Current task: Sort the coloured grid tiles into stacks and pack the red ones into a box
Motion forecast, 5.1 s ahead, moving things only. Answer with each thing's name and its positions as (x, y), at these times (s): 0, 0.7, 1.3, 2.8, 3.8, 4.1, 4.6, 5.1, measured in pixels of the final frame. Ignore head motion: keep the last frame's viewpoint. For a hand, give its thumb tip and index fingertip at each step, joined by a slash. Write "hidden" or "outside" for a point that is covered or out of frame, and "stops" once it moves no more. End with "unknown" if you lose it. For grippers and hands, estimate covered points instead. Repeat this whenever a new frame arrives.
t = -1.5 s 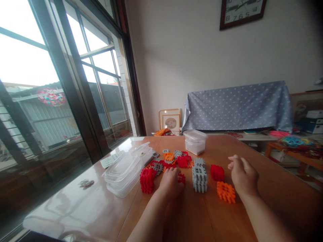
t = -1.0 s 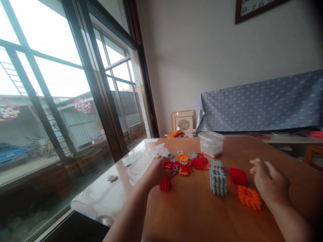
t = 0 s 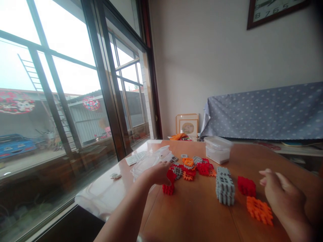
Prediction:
left hand: (170, 186)/(173, 170) (168, 185)/(172, 176) (186, 178)/(193, 172) (206, 185)/(209, 182) (198, 181)/(199, 175) (201, 184)/(197, 175) (201, 187)/(199, 175) (201, 184)/(201, 169)
right hand: (269, 172)/(262, 174) (268, 173)/(262, 174) (266, 171)/(259, 173) (261, 168)/(254, 172) (264, 168)/(257, 172) (269, 167)/(260, 170) stops

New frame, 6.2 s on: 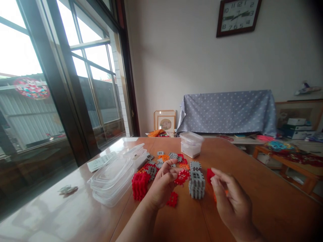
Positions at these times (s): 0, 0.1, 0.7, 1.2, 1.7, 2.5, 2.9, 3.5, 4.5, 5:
red grid tile: (182, 177) (184, 180) (189, 182) (171, 173) (171, 176) (167, 172) (168, 169) (164, 176) (139, 174) (139, 178)
left hand: (176, 176)/(177, 162) (178, 178)/(180, 164) (181, 170)/(188, 173) (165, 163)/(171, 165) (166, 166)/(175, 165) (158, 161)/(169, 161) (155, 161)/(159, 158) (157, 183)/(163, 163) (132, 184)/(136, 171) (130, 188)/(136, 174)
right hand: (215, 184)/(213, 172) (208, 190)/(207, 175) (195, 192)/(193, 189) (182, 202)/(178, 199) (179, 197)/(177, 181) (168, 180)/(171, 167) (169, 178)/(176, 165) (170, 185)/(172, 169) (166, 189)/(167, 171) (167, 189)/(167, 173)

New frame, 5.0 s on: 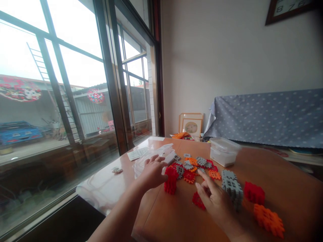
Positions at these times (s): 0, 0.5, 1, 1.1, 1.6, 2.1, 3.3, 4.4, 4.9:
red grid tile: (199, 200) (202, 201) (199, 190) (197, 184) (196, 178) (195, 176) (173, 171) stops
red grid tile: (189, 175) (189, 175) (189, 175) (189, 175) hidden hidden hidden (188, 178) (189, 183)
left hand: (165, 177)/(169, 167) (204, 206)/(202, 201) (200, 194)/(200, 199) (196, 186)/(197, 192) (190, 176)/(191, 180) (188, 175)/(188, 179) (188, 202)/(186, 211) (185, 201)/(185, 210) (186, 200)/(186, 210)
right hand: (199, 186)/(199, 172) (208, 182)/(206, 172) (208, 181)/(205, 173) (207, 181)/(204, 174) (206, 179)/(203, 175) (199, 186)/(203, 171) (178, 177)/(180, 168) (192, 186)/(187, 177) (193, 187)/(189, 180)

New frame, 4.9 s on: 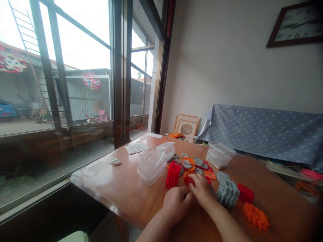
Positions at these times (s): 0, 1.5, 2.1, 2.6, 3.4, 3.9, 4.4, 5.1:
red grid tile: (189, 180) (188, 179) (190, 174) (176, 167) stops
left hand: (189, 195)/(188, 204) (186, 181)/(185, 190) (188, 188)/(188, 194) (187, 197)/(188, 200) (188, 197)/(189, 200) (188, 197)/(189, 201) (189, 196)/(189, 200) (210, 188)/(210, 189)
right hand: (193, 184)/(189, 178) (193, 186)/(191, 172) (194, 180)/(194, 171) (181, 172)/(181, 164) (183, 166)/(183, 161) (189, 165)/(188, 160) (255, 170)/(248, 171) (271, 177)/(259, 180)

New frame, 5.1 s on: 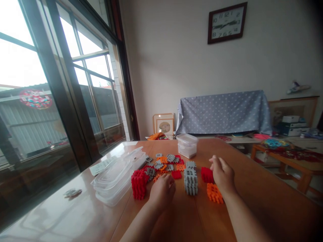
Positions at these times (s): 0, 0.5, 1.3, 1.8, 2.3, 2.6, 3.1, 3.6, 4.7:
solid red tile: (177, 175) (178, 176) (179, 164) (200, 157) (207, 168) stops
left hand: (173, 186)/(174, 187) (175, 179)/(177, 180) (173, 164)/(173, 167) (175, 164)/(178, 164) (175, 166)/(175, 169) (175, 166)/(175, 169) (179, 172)/(177, 173) (189, 197)/(187, 174) (193, 200)/(190, 179)
right hand: (216, 157)/(211, 162) (215, 156)/(210, 162) (190, 172)/(192, 154) (203, 164)/(204, 153) (209, 171)/(210, 165) (209, 172)/(211, 165) (206, 164)/(206, 158) (223, 155)/(220, 157) (228, 156)/(224, 158)

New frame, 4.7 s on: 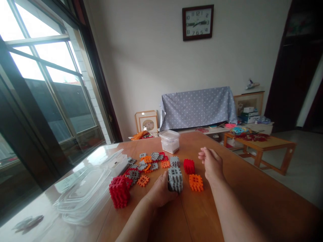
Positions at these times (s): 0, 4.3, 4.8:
stack of grey grid tiles: (175, 180) (217, 166) (218, 165)
left hand: (177, 196)/(173, 176) (207, 155)/(212, 155) (203, 155)/(215, 154)
right hand: (204, 148)/(202, 150) (230, 158)/(220, 153) unknown

